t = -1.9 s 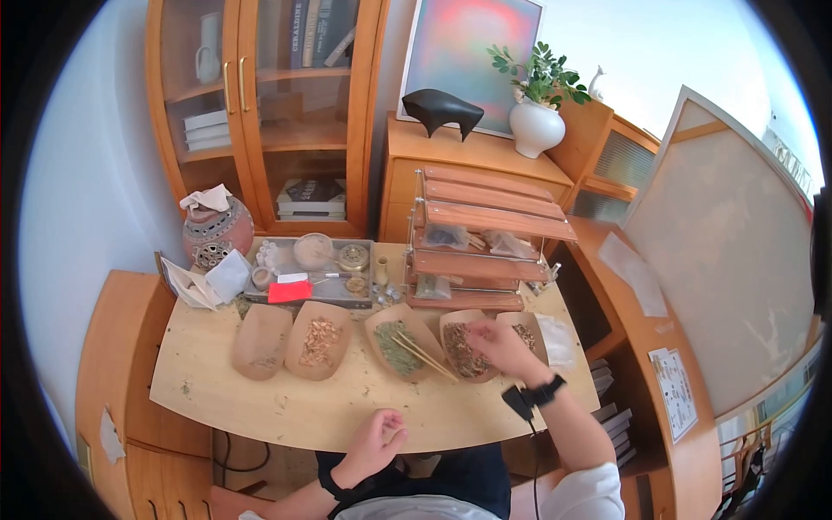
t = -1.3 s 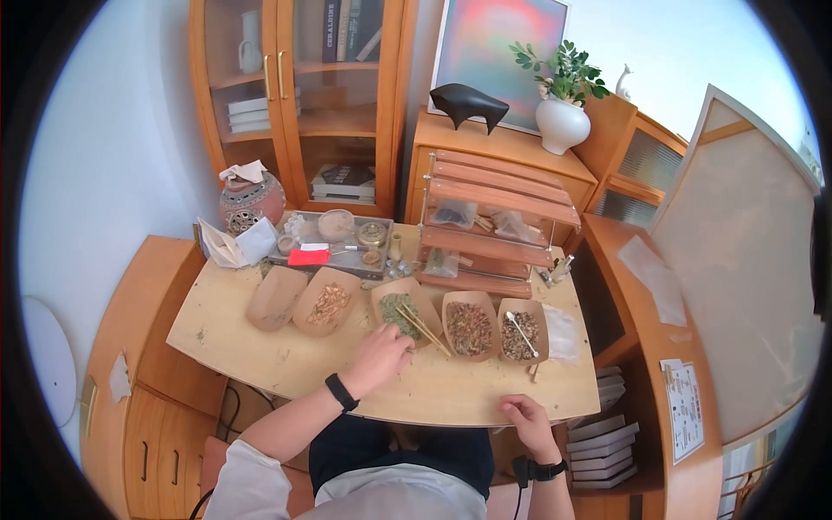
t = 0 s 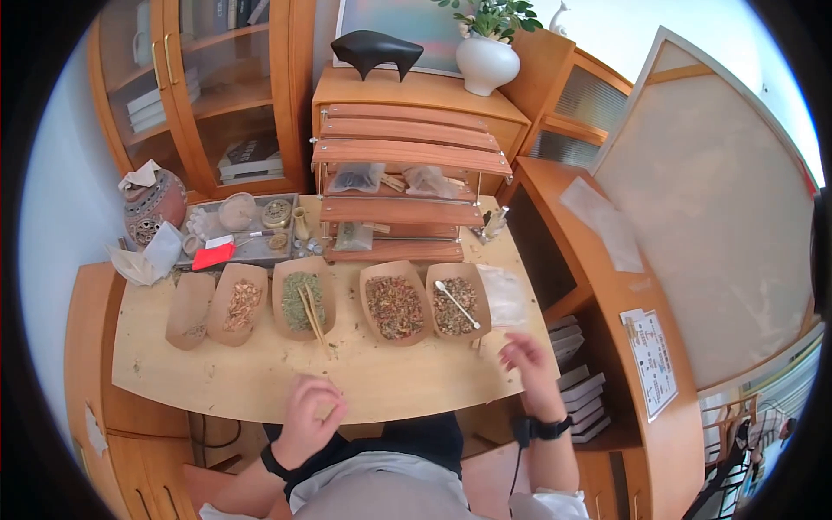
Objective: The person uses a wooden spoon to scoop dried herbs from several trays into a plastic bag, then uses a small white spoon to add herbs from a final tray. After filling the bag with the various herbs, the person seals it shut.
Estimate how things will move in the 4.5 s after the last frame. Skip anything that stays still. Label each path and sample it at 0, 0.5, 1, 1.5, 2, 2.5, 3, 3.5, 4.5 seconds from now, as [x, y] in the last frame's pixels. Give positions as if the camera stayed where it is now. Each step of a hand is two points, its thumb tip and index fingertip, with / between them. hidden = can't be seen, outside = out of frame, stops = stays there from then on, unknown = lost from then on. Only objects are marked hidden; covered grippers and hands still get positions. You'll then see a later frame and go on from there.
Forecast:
translucent plastic bag: [503, 295] [505, 292] [545, 271] [358, 369] [366, 363] [371, 379] [392, 384] [393, 342] [390, 308]
left hand: [346, 407]/[335, 401] [371, 425]/[360, 425] [371, 422]/[363, 420] [381, 410]/[372, 393] [369, 394]/[368, 396] [365, 392]/[358, 398] [377, 408]/[366, 400] [365, 325]/[384, 322] [357, 288]/[388, 286]
right hand: [509, 350]/[506, 337] [516, 318]/[530, 316] [566, 294]/[570, 299] [385, 403]/[395, 399] [370, 420]/[382, 394] [399, 390]/[399, 371] [415, 380]/[415, 360] [406, 336]/[426, 329] [420, 340]/[406, 318]

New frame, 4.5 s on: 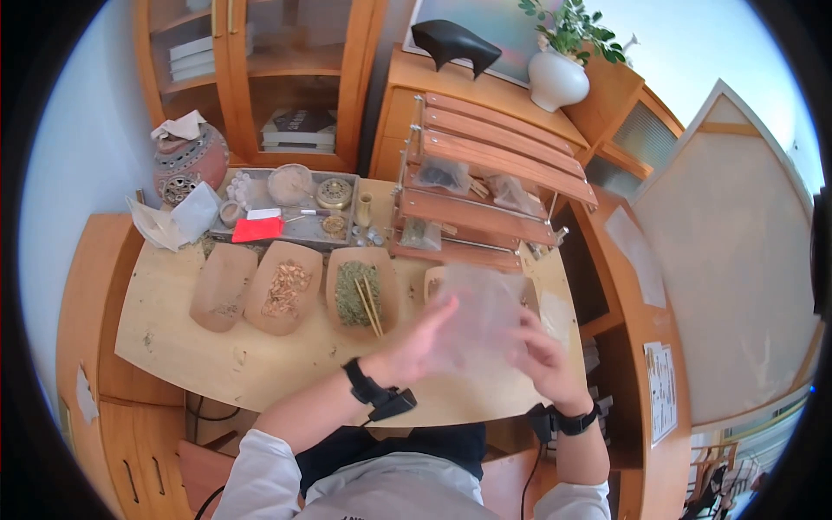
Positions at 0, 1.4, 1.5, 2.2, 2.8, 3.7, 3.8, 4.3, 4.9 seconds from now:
translucent plastic bag: [478, 320] [435, 284] [439, 288] [439, 305] [448, 311] [442, 316] [443, 319] [445, 320] [438, 315]
small white spoon: hidden [501, 318] [502, 319] [492, 317] [485, 310] [506, 302] [503, 303] [502, 298] [484, 306]
left hand: [450, 296]/[472, 296] [411, 289]/[420, 270] [410, 291]/[420, 271] [418, 312]/[429, 292] [419, 308]/[435, 298] [411, 308]/[434, 304] [411, 308]/[434, 305] [411, 308]/[432, 308] [406, 306]/[426, 304]
right hand: [509, 356]/[499, 333] [525, 325]/[523, 327] [523, 322]/[523, 325] [507, 319]/[508, 318] [503, 312]/[501, 321] [531, 305]/[526, 311] [527, 305]/[523, 312] [535, 302]/[530, 303] [503, 305]/[501, 306]

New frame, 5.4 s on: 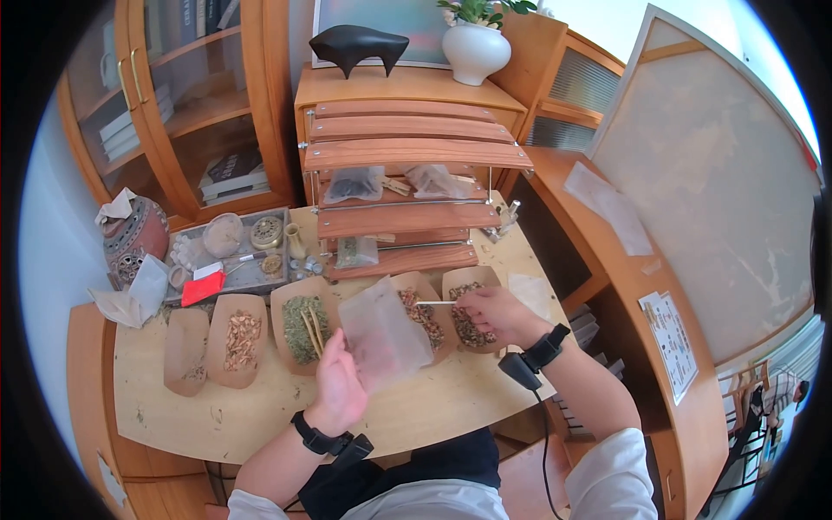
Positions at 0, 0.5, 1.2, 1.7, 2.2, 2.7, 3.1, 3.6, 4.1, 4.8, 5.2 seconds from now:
small white spoon: [439, 303] [448, 299] [448, 293] [431, 313] [438, 295] [435, 306] [438, 298] [443, 321] [434, 313] [434, 311] [437, 307]
right hand: [462, 302]/[463, 310] [477, 296]/[474, 303] [474, 290]/[474, 289] [454, 308]/[453, 312] [466, 297]/[467, 304] [469, 301]/[464, 309] [478, 297]/[476, 297] [460, 317]/[460, 319] [457, 315]/[459, 321] [462, 308]/[458, 313] [477, 305]/[475, 306]

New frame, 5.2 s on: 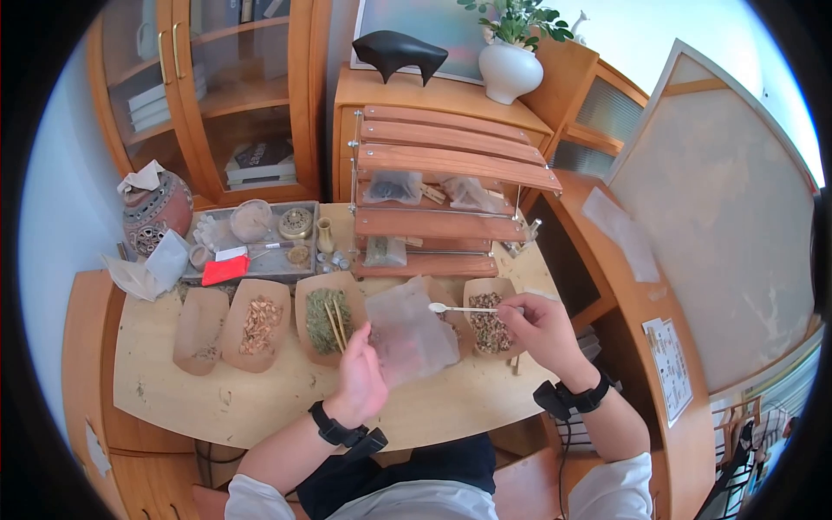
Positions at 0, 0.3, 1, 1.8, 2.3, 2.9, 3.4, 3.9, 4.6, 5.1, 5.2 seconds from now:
translucent plastic bag: [411, 331] [410, 330] [397, 383] [430, 414] [407, 411] [424, 432] [391, 444] [390, 444] [394, 441] [385, 427] [378, 419]
small white spoon: [465, 309] [499, 315] [514, 338] stops
wooden tongs: [337, 326] [337, 326] [337, 326] [337, 326] [337, 326] [337, 326] [337, 326] [347, 320] [351, 302] [455, 343] [463, 339]
left hand: [368, 322]/[393, 316] [369, 321]/[396, 316] [361, 394]/[380, 379] [417, 421]/[409, 393] [395, 419]/[378, 387] [400, 435]/[401, 423] [363, 445]/[362, 437] [365, 443]/[364, 437] [365, 436]/[363, 431] [360, 401]/[360, 393] [353, 394]/[354, 385]
right hand: [503, 310]/[499, 312] [529, 323]/[521, 327] [527, 353]/[532, 335] [463, 424]/[454, 405] [438, 422]/[430, 409] [435, 423]/[428, 410] [370, 377]/[381, 364] [349, 354]/[357, 324] [357, 345]/[363, 323] [483, 366]/[479, 360] [487, 369]/[486, 361]

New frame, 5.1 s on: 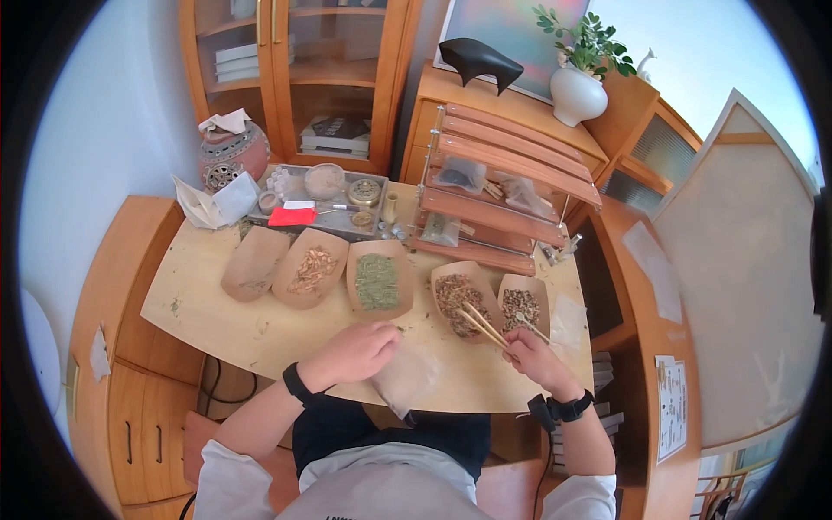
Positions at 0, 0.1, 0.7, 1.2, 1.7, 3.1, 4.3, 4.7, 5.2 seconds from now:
translucent plastic bag: [406, 378] [402, 370] [400, 375] [426, 357] [426, 345] [396, 315] stops
wooden tongs: [484, 325] [493, 323] [456, 335] [443, 317] [454, 306] [482, 310] [475, 304] [485, 285] [493, 295]
left hand: [391, 348]/[393, 343] [387, 342]/[389, 335] [381, 354]/[382, 348] [405, 348]/[409, 343] [401, 356]/[402, 352] [374, 308]/[395, 305] stops
right hand: [504, 347]/[502, 343] [507, 351]/[507, 345] [477, 348]/[476, 340] [442, 350]/[446, 347] [456, 336]/[464, 337] [498, 325]/[503, 323] [487, 317]/[492, 316] [501, 297]/[503, 297] [511, 306]/[514, 310]

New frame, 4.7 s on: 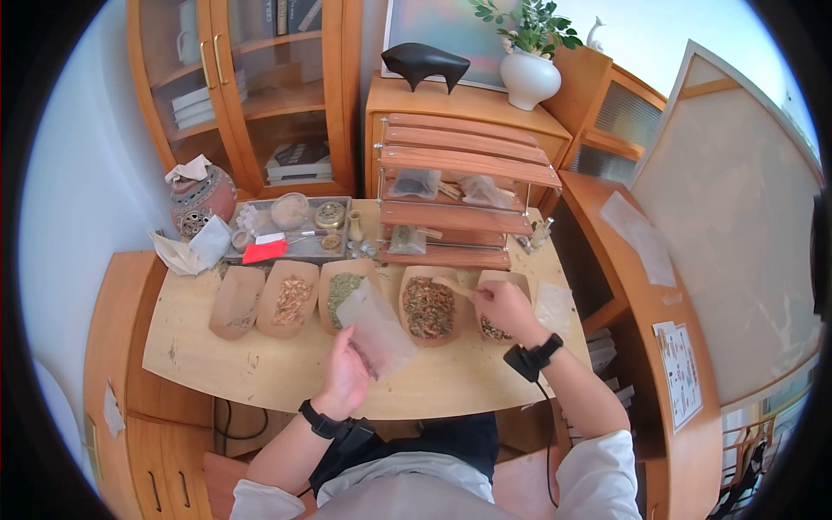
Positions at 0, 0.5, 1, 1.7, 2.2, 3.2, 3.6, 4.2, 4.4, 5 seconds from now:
translucent plastic bag: [376, 328] [374, 331] [371, 331] [379, 321] [400, 310] [385, 315] [380, 316] [384, 314] [392, 308] [398, 309]
wooden tongs: [455, 287] [464, 296] [449, 301] [449, 297] [447, 287] [460, 309] [442, 309] [450, 295] [449, 284] [441, 287]
left hand: [351, 326]/[371, 319] [350, 329]/[370, 321] [347, 330]/[368, 322] [352, 318]/[370, 313] [373, 306]/[389, 302] [357, 311]/[377, 309] [354, 313]/[374, 309] [357, 310]/[370, 313] [363, 307]/[375, 310] [368, 306]/[386, 304]
right hand: [474, 296]/[477, 295] [485, 303]/[490, 307] [465, 306]/[472, 311] [469, 307]/[466, 316] [474, 301]/[466, 309] [479, 316]/[484, 323] [457, 315]/[463, 319] [474, 308]/[468, 316] [479, 299]/[469, 308] [473, 302]/[473, 304]

